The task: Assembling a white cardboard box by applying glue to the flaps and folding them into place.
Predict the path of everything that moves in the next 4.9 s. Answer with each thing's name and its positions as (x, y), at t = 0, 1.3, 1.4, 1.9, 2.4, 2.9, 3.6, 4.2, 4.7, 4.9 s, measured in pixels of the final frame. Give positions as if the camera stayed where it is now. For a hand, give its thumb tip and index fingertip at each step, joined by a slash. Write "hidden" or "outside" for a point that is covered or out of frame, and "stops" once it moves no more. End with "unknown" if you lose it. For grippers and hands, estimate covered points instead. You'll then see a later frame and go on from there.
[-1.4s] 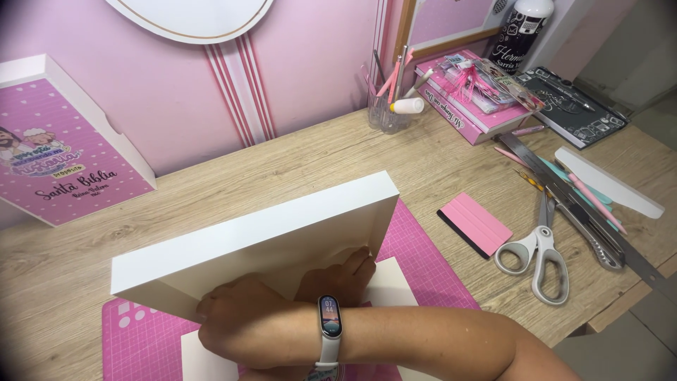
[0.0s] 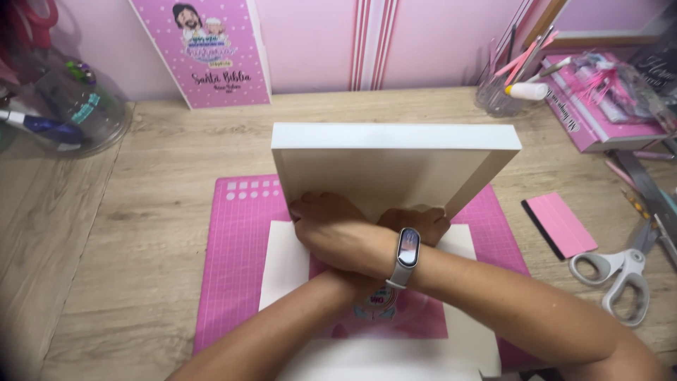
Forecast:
white cardboard box with hinged lid: (379, 217) (374, 224) (370, 230) (354, 230) (342, 230) (343, 235) (366, 241) (374, 230) stops
left hand: (426, 265)/(419, 239) (420, 222)/(424, 226) (431, 229)/(436, 236) (415, 241)/(437, 227) (417, 251)/(432, 234) (409, 250)/(429, 236) (255, 211)/(185, 156) (279, 231)/(282, 201) stops
right hand: (315, 224)/(304, 226) (391, 271)/(353, 260) (483, 251)/(469, 254) (464, 228)/(452, 204) (467, 223)/(455, 209) (466, 227)/(451, 212) (424, 264)/(410, 262) (313, 240)/(284, 237) (327, 242)/(287, 233) (323, 243)/(283, 232)

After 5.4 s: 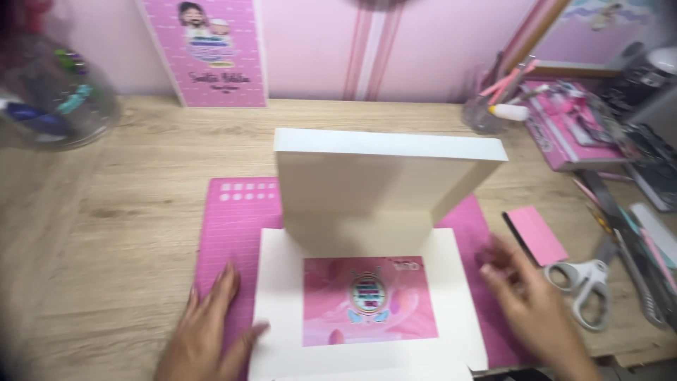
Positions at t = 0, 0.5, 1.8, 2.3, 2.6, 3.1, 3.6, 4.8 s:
white cardboard box with hinged lid: (365, 235) (363, 240) (363, 240) (368, 240) (367, 238) (352, 220) (354, 189) (350, 193)
white glue bottle with yellow tip: (509, 111) (509, 111) (509, 111) (509, 111) (509, 111) (509, 111) (509, 111) (477, 322)
left hand: (263, 322)/(230, 262) (327, 338)/(303, 287) (304, 302)/(293, 246) outside/(292, 333) (282, 376)/(284, 363) (268, 358)/(275, 356) (306, 309)/(303, 294) (459, 341)/(440, 298)
right hand: (483, 274)/(485, 236) (452, 294)/(439, 273) (450, 351)/(457, 328) (460, 349)/(461, 321) outside/(455, 364) (460, 331)/(468, 329) (508, 166)/(529, 161) (478, 332)/(488, 314)

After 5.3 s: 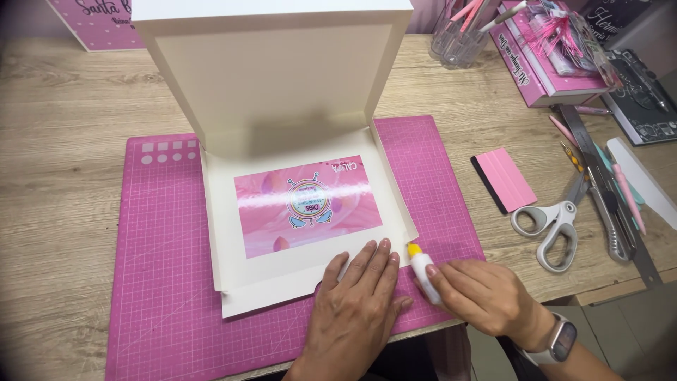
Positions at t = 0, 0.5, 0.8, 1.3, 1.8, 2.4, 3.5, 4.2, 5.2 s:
white cardboard box with hinged lid: (291, 148) (293, 148) (294, 147) (294, 148) (293, 147) (289, 148) (265, 161) (260, 162) (254, 163)
white glue bottle with yellow tip: (425, 273) (429, 271) (433, 270) (434, 270) (434, 270) (426, 325) (189, 354) (190, 359) (171, 363)
left hand: (409, 295)/(397, 256) (411, 295)/(398, 255) (411, 294)/(399, 256) (411, 295)/(399, 256) (411, 295)/(398, 256) (308, 331)/(315, 310) (215, 325)/(202, 269) stops
right hand: (437, 286)/(432, 271) (438, 283)/(435, 272) (438, 285)/(437, 272) (437, 283)/(439, 272) (442, 288)/(441, 273) (417, 334)/(431, 314) (241, 353)/(227, 337) (243, 358)/(232, 339) (234, 354)/(226, 335)

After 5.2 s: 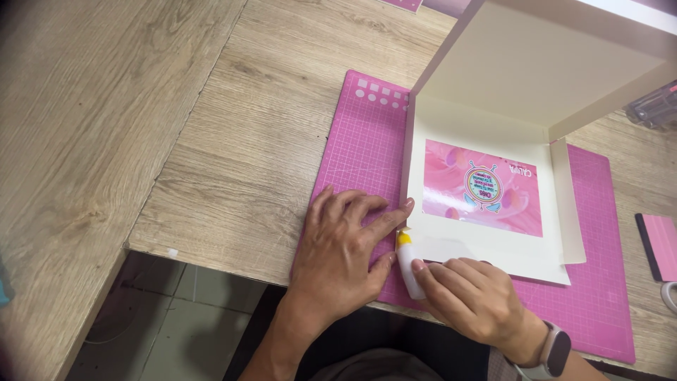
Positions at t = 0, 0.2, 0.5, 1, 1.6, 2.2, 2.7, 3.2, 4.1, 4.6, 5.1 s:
white cardboard box with hinged lid: (487, 131) (487, 132) (489, 131) (490, 132) (492, 132) (506, 134) (495, 124) (510, 132) (498, 131) stops
white glue bottle with yellow tip: (409, 266) (417, 265) (414, 266) (413, 266) (422, 266) outside outside outside stops
left hand: (392, 255)/(411, 205) (392, 256)/(410, 207) (393, 256)/(411, 204) (394, 255)/(412, 203) (395, 255)/(413, 204) (394, 264)/(411, 209) (400, 269)/(393, 207) (416, 255)/(418, 216) (405, 242)/(414, 210) (404, 238)/(414, 211) (399, 233)/(415, 212)
right hand: (418, 286)/(421, 266) (421, 283)/(424, 265) (424, 285)/(427, 268) (422, 285)/(425, 267) (427, 290)/(431, 266) outside outside (555, 307)/(585, 251) (417, 233)/(417, 229) (413, 231)/(412, 225) (409, 234)/(409, 229)

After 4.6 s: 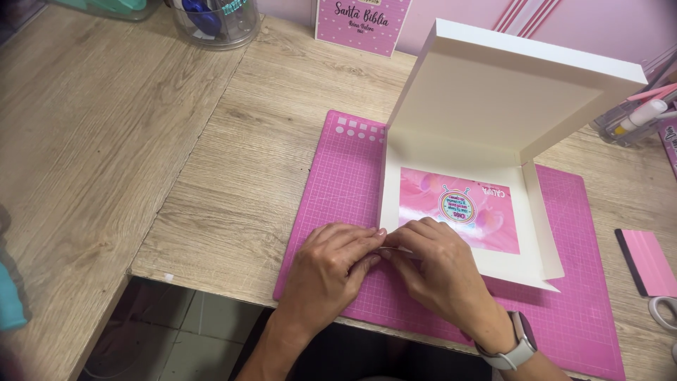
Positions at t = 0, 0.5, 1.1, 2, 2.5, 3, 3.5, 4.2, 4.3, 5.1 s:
left hand: (378, 258)/(384, 232) (373, 253)/(385, 233) (366, 257)/(384, 233) (375, 261)/(380, 241) (376, 263)/(383, 244) (367, 258)/(383, 239) (367, 251)/(383, 244) stops

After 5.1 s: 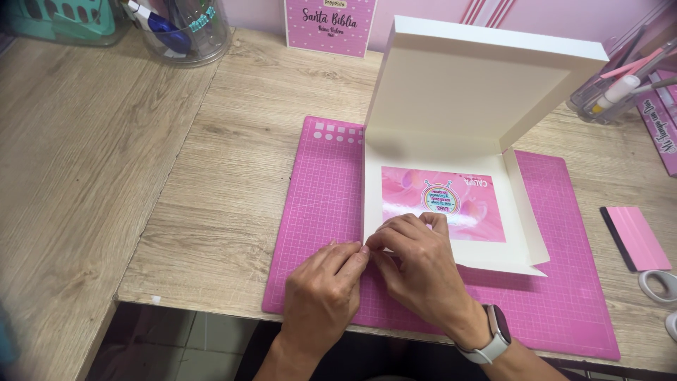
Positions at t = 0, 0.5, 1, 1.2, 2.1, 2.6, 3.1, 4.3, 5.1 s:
white cardboard box with hinged lid: (439, 152) (441, 151) (443, 151) (443, 151) (448, 152) (467, 151) stops
left hand: (352, 259)/(367, 249) (354, 258)/(367, 249) (357, 258)/(367, 248) (348, 261)/(359, 241) (534, 278)/(525, 262) (527, 265)/(524, 258) (532, 262)/(524, 261) (527, 268)/(525, 265) (532, 265)/(528, 262)
right hand: (375, 249)/(371, 251) (377, 249)/(373, 251) (373, 252)/(374, 245) (416, 271)/(435, 225) (536, 280)/(546, 244) (548, 273)/(554, 241) (545, 275)/(556, 240) (549, 275)/(559, 247) (543, 276)/(559, 245)

